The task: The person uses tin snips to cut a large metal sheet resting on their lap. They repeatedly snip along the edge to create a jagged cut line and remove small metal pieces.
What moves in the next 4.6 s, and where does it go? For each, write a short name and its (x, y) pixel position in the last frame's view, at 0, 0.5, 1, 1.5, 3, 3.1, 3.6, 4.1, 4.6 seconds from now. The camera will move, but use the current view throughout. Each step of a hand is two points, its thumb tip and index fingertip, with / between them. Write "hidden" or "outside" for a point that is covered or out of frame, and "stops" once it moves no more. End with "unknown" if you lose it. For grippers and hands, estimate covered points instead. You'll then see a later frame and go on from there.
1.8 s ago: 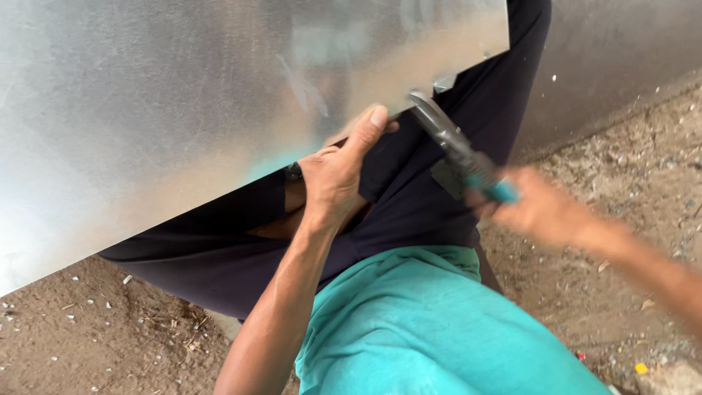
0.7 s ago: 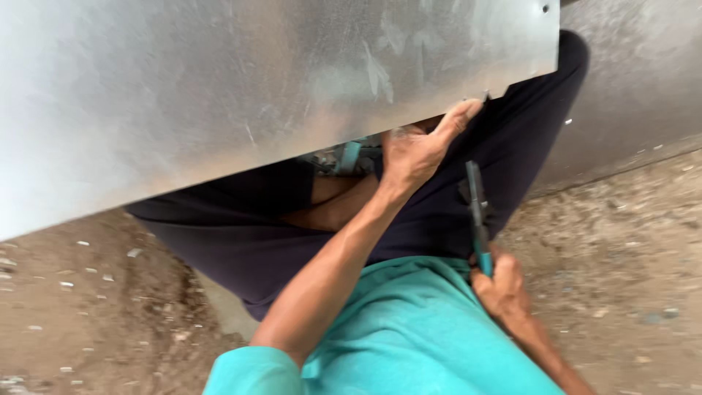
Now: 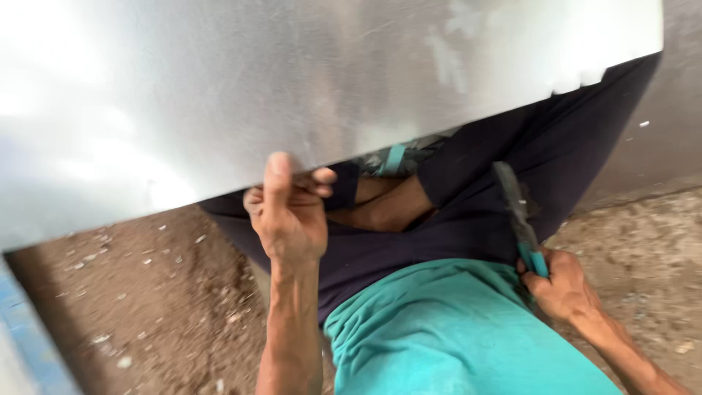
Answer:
large metal sheet: (285, 82) (274, 106) (281, 100) (270, 85) (242, 135) (245, 143) (258, 163) (251, 162) (231, 181)
teal-handled tin snips: (521, 223) (458, 179) (474, 169) (452, 172) (504, 207) (463, 206) (429, 154) (459, 128) (394, 177)
left hand: (277, 165)/(302, 184) (361, 144)/(372, 133) (391, 131)/(393, 121) (447, 119)/(449, 111) (239, 225)/(244, 219) (285, 187)/(284, 179) (309, 176)/(327, 159) (316, 163)/(324, 147) (349, 151)/(344, 135)
right hand: (525, 268)/(521, 263) (500, 240)/(478, 221) (489, 234)/(475, 219) (417, 234)/(420, 235) (508, 243)/(494, 242) (486, 243)/(471, 237) (476, 195)/(454, 179) (519, 149)/(516, 148) (390, 256)/(387, 250)

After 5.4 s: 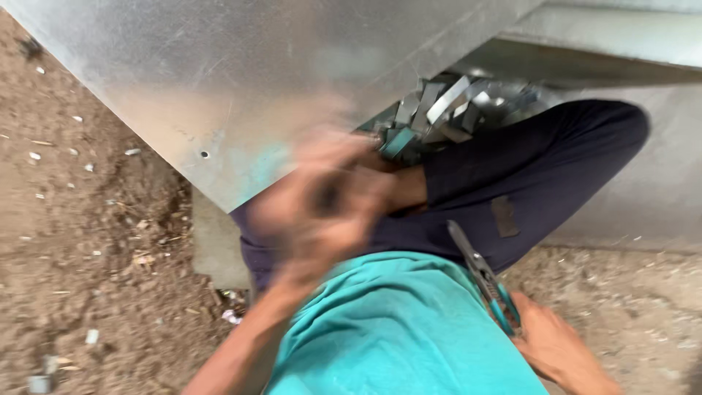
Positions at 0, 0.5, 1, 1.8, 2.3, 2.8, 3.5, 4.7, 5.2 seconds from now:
large metal sheet: (263, 71) (299, 22) (322, 28) (246, 2) (244, 32) (255, 14) (263, 23) (369, 30) (367, 32)
teal-handled tin snips: (485, 276) (474, 267) (474, 267) (474, 267) (474, 267) (474, 267) hidden (477, 220) (467, 199)
small dark metal marking gauge: (503, 216) (503, 216) (503, 216) (445, 105) (443, 73) (460, 69) hidden (500, 150) (500, 150)
left hand: (366, 195)/(354, 168) (189, 189)/(195, 206) unknown
right hand: (499, 320)/(514, 305) (444, 108)/(431, 113) (416, 196)/(420, 210) (451, 108)/(458, 97) (468, 98)/(450, 83) (464, 71)/(465, 51) (460, 177)/(461, 162) (461, 285)/(438, 250) (446, 257)/(435, 252)

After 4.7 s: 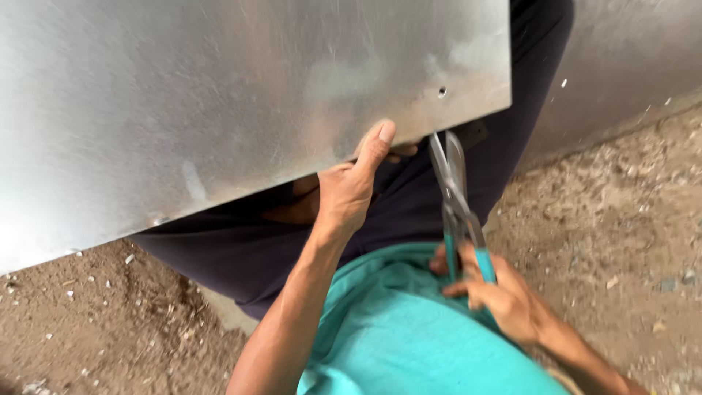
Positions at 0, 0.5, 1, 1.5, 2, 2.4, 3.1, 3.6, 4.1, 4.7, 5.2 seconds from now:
large metal sheet: (236, 99) (235, 102) (171, 153) (143, 163) (131, 177) (121, 167) (97, 180) (82, 168) (122, 145) (108, 117) (132, 80)
teal-handled tin snips: (457, 211) (443, 187) (417, 235) (268, 245) (261, 237) (238, 238) (227, 234) (271, 165) (262, 121) (305, 183) (330, 152)
thin metal strip: hidden hidden hidden hidden hidden (175, 250) (146, 272) hidden hidden hidden hidden
left hand: (386, 132)/(397, 123) (390, 137)/(396, 127) (143, 226)/(150, 222) (191, 257)/(201, 245) (175, 265)/(195, 262) (188, 262)/(205, 264) (154, 275)/(138, 269) (170, 228)/(158, 198) (169, 202)/(186, 206) (260, 122)/(275, 116) (295, 109)/(307, 102)
right hand: (467, 285)/(436, 250) (448, 254)/(437, 250) (458, 258)/(442, 252) (353, 266)/(327, 235) (343, 241)/(333, 236) (331, 242)/(323, 237) (338, 228)/(326, 221) (383, 159)/(355, 146) (358, 73)/(354, 80) (342, 259)/(323, 219) (353, 227)/(343, 215)

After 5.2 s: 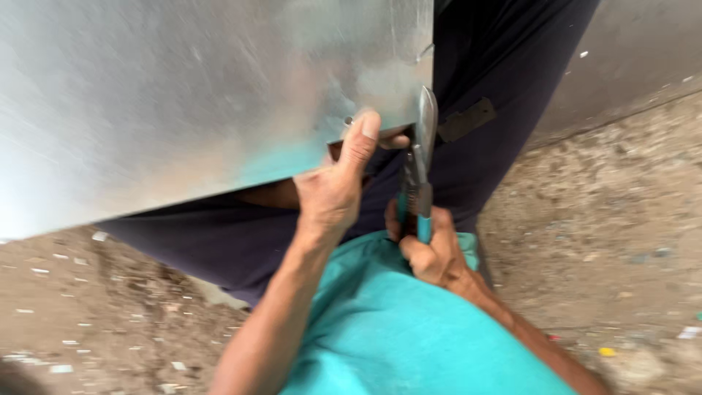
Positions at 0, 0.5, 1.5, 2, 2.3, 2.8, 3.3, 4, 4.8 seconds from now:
large metal sheet: (208, 93) (198, 78) (142, 175) (72, 185) (70, 181) outside outside (317, 34) (378, 34)
teal-handled tin snips: (418, 176) (430, 154) (393, 160) (420, 212) (399, 224) (436, 226) stops
small dark metal marking gauge: (467, 120) (467, 120) (467, 120) (467, 120) (467, 120) (467, 120) (467, 120) (467, 120) (611, 120)
left hand: (374, 124)/(382, 115) (389, 130)/(392, 116) (265, 197)/(263, 191) (148, 277)/(141, 222) (73, 278)/(91, 254) outside (228, 67)/(263, 104) (345, 173)/(356, 185) (479, 104)/(557, 65)
right hand: (411, 241)/(397, 227) (420, 222)/(415, 217) (435, 212)/(438, 210) (448, 244)/(463, 226) (408, 267)/(406, 252) (278, 210)/(274, 216) unknown

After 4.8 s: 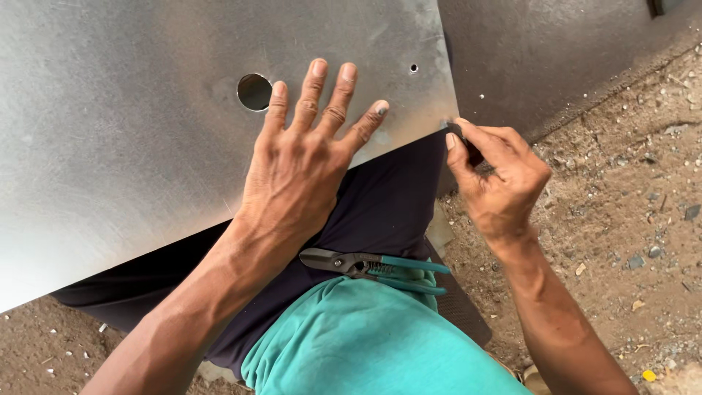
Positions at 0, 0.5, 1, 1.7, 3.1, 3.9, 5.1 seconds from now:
large metal sheet: (197, 115) (189, 114) (196, 117) (202, 126) (222, 142) (162, 202) (157, 181)
teal-handled tin snips: (367, 267) (367, 267) (367, 267) (367, 267) (384, 232) (301, 237) (351, 217)
small dark metal marking gauge: (464, 142) (540, 98) (454, 130) (446, 142) hidden (419, 151) (419, 151)
left hand: (331, 151)/(385, 103) (322, 152)/(385, 104) (330, 149)/(384, 103) (329, 150)/(387, 102) (234, 215)/(246, 196) (188, 299)/(193, 256) (257, 186)/(270, 173)
right hand: (451, 136)/(459, 120) (533, 110)/(521, 102) (445, 129)/(452, 120) (447, 138)/(450, 120) (431, 255)/(431, 241) (375, 264)/(359, 249) (346, 287)/(334, 264)

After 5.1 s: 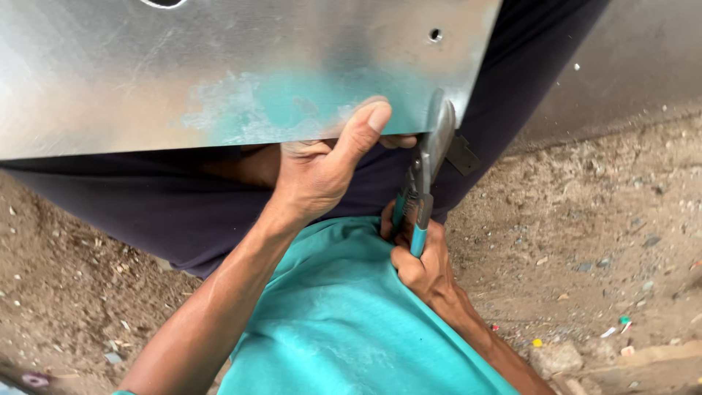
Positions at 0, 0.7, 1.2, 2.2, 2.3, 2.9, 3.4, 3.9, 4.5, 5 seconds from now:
large metal sheet: (252, 71) (236, 85) (217, 74) (337, 20) (325, 23) (241, 73) (212, 87) (210, 81) (189, 73) (176, 15)
teal-handled tin snips: (422, 181) (422, 170) (436, 155) (532, 134) (524, 141) (376, 198) (343, 192) (354, 191) (487, 194) (474, 169)
thin metal strip: hidden hidden hidden hidden hidden hidden (268, 189) (244, 190) hidden hidden
left hand: (380, 119)/(390, 108) (367, 159)/(376, 153) (321, 158)/(318, 140) (551, 69)/(546, 71) (543, 70)/(536, 84) (286, 187)/(257, 142) (266, 200)/(249, 156) (258, 210)/(248, 168) (349, 110)/(345, 90) (359, 102)/(369, 85)
right hand: (402, 251)/(390, 224) (389, 243)/(376, 212) (399, 204)/(400, 203) (462, 208)/(446, 189) (459, 218)/(441, 196) (465, 233)/(428, 183) (444, 202)/(442, 193) (462, 209)/(457, 195) (509, 241)/(500, 234) (459, 240)/(435, 205)

